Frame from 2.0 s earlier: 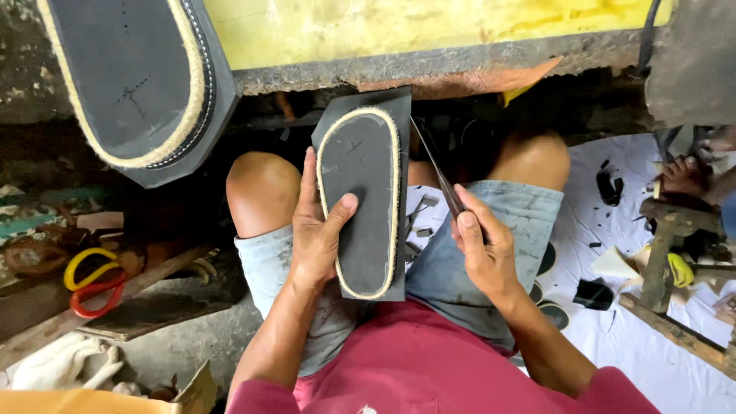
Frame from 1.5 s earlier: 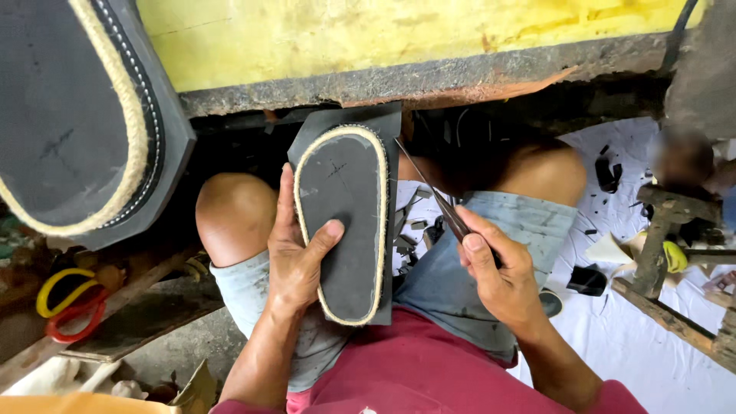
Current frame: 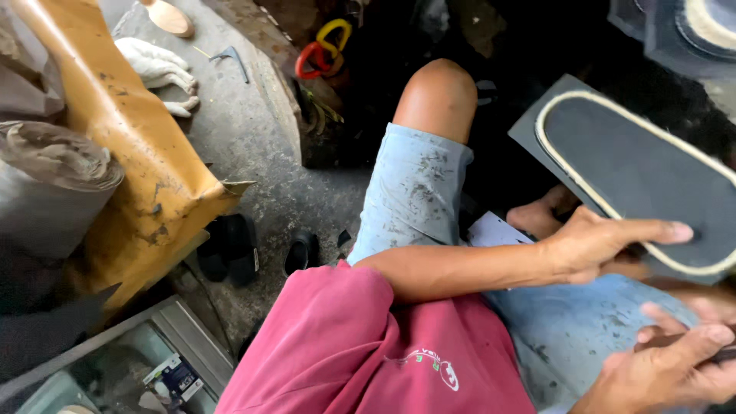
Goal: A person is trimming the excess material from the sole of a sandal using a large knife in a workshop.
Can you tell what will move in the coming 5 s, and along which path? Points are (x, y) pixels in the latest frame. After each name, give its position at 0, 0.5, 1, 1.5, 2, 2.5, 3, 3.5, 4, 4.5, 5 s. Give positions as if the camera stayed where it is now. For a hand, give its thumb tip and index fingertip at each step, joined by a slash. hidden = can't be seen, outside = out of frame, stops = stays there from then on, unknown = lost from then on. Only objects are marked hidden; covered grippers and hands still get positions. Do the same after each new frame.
black sandal sole with rope trim: (636, 181) (656, 149) (670, 149) (656, 150) (646, 150) (641, 155) (621, 161) (583, 192) (652, 230) (639, 228) (636, 223)
large knife with dark handle: (707, 344) (682, 322) (658, 305) (704, 286) (714, 299) (707, 313) (729, 299) (728, 257) (701, 282) (729, 286) outside
left hand: (684, 234)/(685, 220) (720, 199)/(684, 184) (728, 199)/(696, 184) (693, 200)/(677, 172) (677, 201)/(657, 168) (667, 207)/(641, 165) (645, 214)/(635, 184) (588, 257)/(585, 223) (645, 229)/(650, 161) (629, 229)/(635, 163) (626, 228)/(642, 161)
right hand: (733, 325)/(692, 309) (670, 367)/(679, 340) (644, 348)/(651, 323) (692, 331)/(698, 303) (726, 351)/(713, 318) (725, 366)/(709, 333) outside outside/(726, 262) (702, 330)/(704, 302) (735, 329)/outside (727, 290)/(735, 266)

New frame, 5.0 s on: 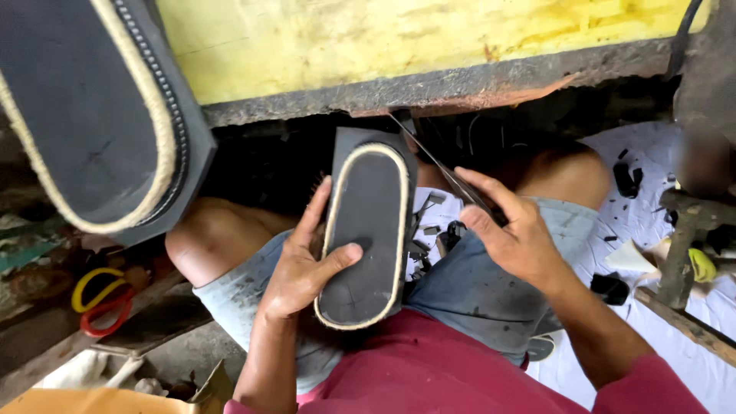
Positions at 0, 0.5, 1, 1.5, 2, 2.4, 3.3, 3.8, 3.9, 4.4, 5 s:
black sandal sole with rope trim: (366, 230) (324, 284) (314, 163) (310, 169) (340, 190) (468, 277) (312, 320) (320, 315) (326, 332) (424, 267) (431, 266)
large knife with dark handle: (451, 176) (501, 204) (462, 200) (474, 194) (450, 170) (547, 215) (526, 245) outside outside outside outside
left hand: (356, 249)/(326, 182) (368, 260)/(359, 226) (352, 169)/(351, 163) (355, 179)/(346, 164) (390, 207)/(377, 188) (400, 313)/(397, 295) (280, 343)/(274, 298) (293, 321)/(268, 275) (285, 318)/(269, 275) (412, 190)/(413, 184) (411, 191)/(407, 177)
right hand: (465, 208)/(458, 179) (432, 252)/(450, 239) (487, 232)/(473, 204) (509, 219)/(489, 195) (469, 203)/(460, 169) (516, 238)/(523, 228) (496, 268)/(502, 260) outside outside outside outside

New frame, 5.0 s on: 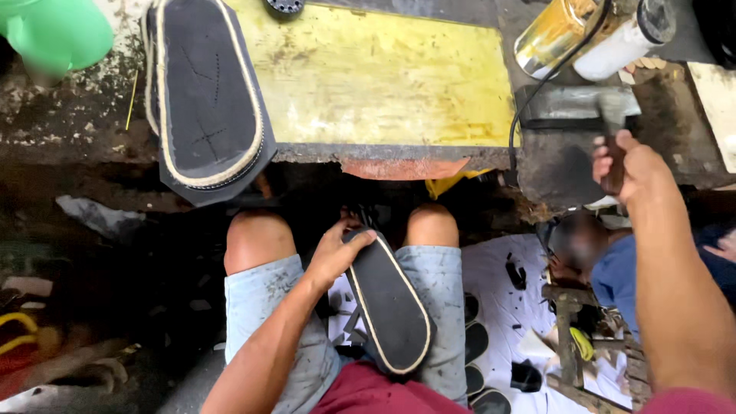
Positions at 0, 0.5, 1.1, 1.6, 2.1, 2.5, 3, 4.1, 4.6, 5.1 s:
black sandal sole with rope trim: (386, 301) (386, 301) (390, 305) (390, 301) (386, 305) (385, 299) (343, 314) stops
large knife with dark handle: (615, 136) (625, 125) (580, 129) (586, 146) (613, 129) (588, 137) (607, 133) hidden hidden (632, 156)
left hand: (372, 234)/(366, 229) (371, 234)/(368, 235) (376, 235)/(370, 237) (375, 234)/(370, 236) (373, 240)/(369, 241) (365, 235)/(361, 232) (352, 240)/(348, 238) (346, 241)/(346, 237) (351, 245)/(350, 240) (353, 246)/(350, 240)
right hand: (619, 131)/(599, 142) (613, 140)/(629, 133) (575, 149)/(588, 131) (593, 138)/(572, 154) (606, 145)/(614, 127) (582, 159)/(596, 132) (608, 122)/(608, 119) (633, 164)/(620, 166) (634, 133)/(640, 138) (637, 137)/(624, 148)

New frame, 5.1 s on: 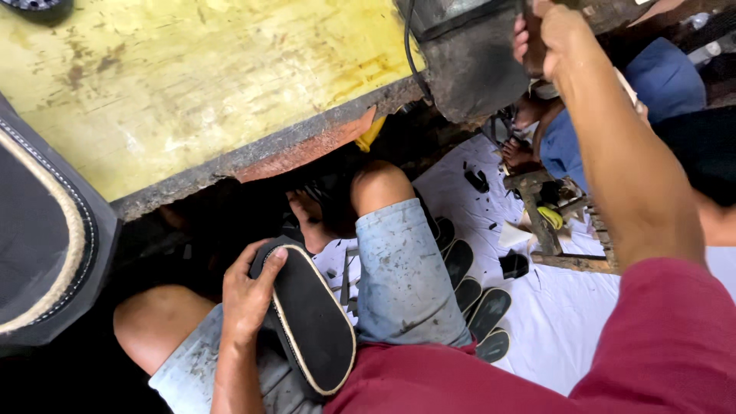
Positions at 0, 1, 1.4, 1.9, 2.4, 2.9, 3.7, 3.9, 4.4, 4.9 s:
black sandal sole with rope trim: (308, 319) (304, 312) (277, 324) (222, 363) (273, 275) (306, 241) (326, 238) (322, 244) (320, 241) (323, 232)
large knife with dark handle: (532, 25) outside (518, 15) (509, 138) (498, 137) (532, 213) (465, 268) (528, 126) (529, 161) (477, 231)
left hand: (282, 252)/(280, 244) (272, 259)/(264, 250) (210, 296)/(200, 282) outside/(189, 408) (315, 335)/(285, 307) (336, 274)/(314, 260) (345, 251)/(323, 258) (342, 261)/(308, 254) (340, 262)/(310, 243) (347, 258)/(317, 244)
right hand: (531, 1)/(522, 20) (509, 37)/outside outside/(511, 8) (510, 135)/(499, 133) (501, 153)/(492, 144) (538, 207)/(513, 230) (488, 294)/(478, 265) (532, 154)/(536, 127) (546, 163)/(518, 163) (500, 258)/(486, 228)

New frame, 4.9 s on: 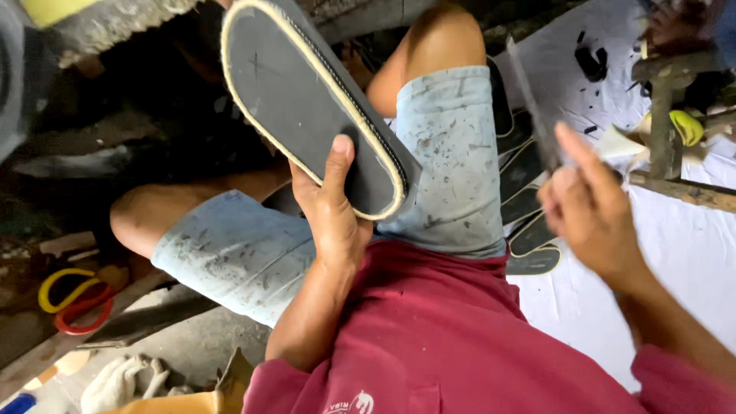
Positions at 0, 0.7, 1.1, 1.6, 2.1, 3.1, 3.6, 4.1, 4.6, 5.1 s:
large knife with dark handle: (543, 132) (467, 248) (460, 248) (458, 249) (457, 247) (455, 248) (454, 242) (456, 233) (454, 241) (453, 239)
left hand: (340, 144)/(314, 121) (348, 138)/(320, 117) (350, 140)/(324, 122) (350, 141)/(320, 119) (340, 132)/(308, 110) (340, 130)/(301, 112) (338, 128)/(301, 110) (336, 126)/(298, 108) (332, 125)/(302, 106) (330, 125)/(301, 105)
right hand: (564, 174)/(559, 130) (490, 284)/(480, 247) (483, 284)/(473, 247) (479, 283)/(468, 248) (475, 281)/(466, 247) (478, 283)/(465, 249) (472, 274)/(463, 240) (471, 265)/(462, 230) (473, 272)/(460, 237) (481, 278)/(467, 243)

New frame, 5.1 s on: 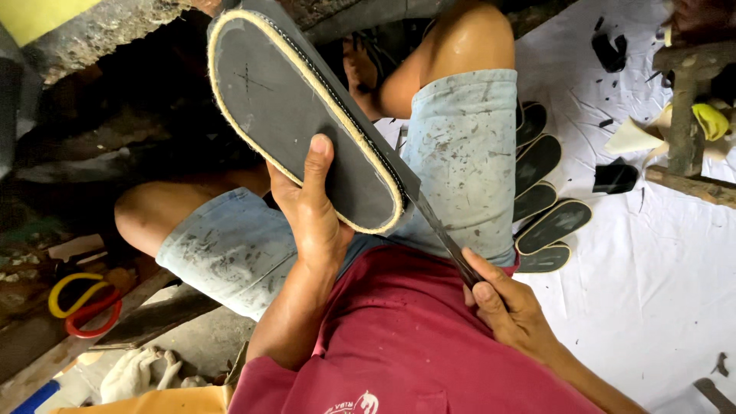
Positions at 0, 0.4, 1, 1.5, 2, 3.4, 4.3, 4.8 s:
large knife with dark handle: (452, 247) (450, 246) (440, 233) (443, 232) (440, 229) (398, 173) (395, 157) (386, 152)
left hand: (317, 139)/(289, 115) (318, 140)/(289, 117) (320, 140)/(283, 115) (309, 134)/(280, 111) (307, 135)/(275, 112) (306, 132)/(274, 108) (298, 123)/(222, 109) (297, 119)/(219, 109)
right hand: (480, 288)/(467, 251) (474, 283)/(462, 246) (461, 266)/(449, 230) (470, 270)/(457, 234) (458, 260)/(448, 227) (416, 207)/(405, 174) (412, 185)/(401, 151) (402, 181)/(396, 149)

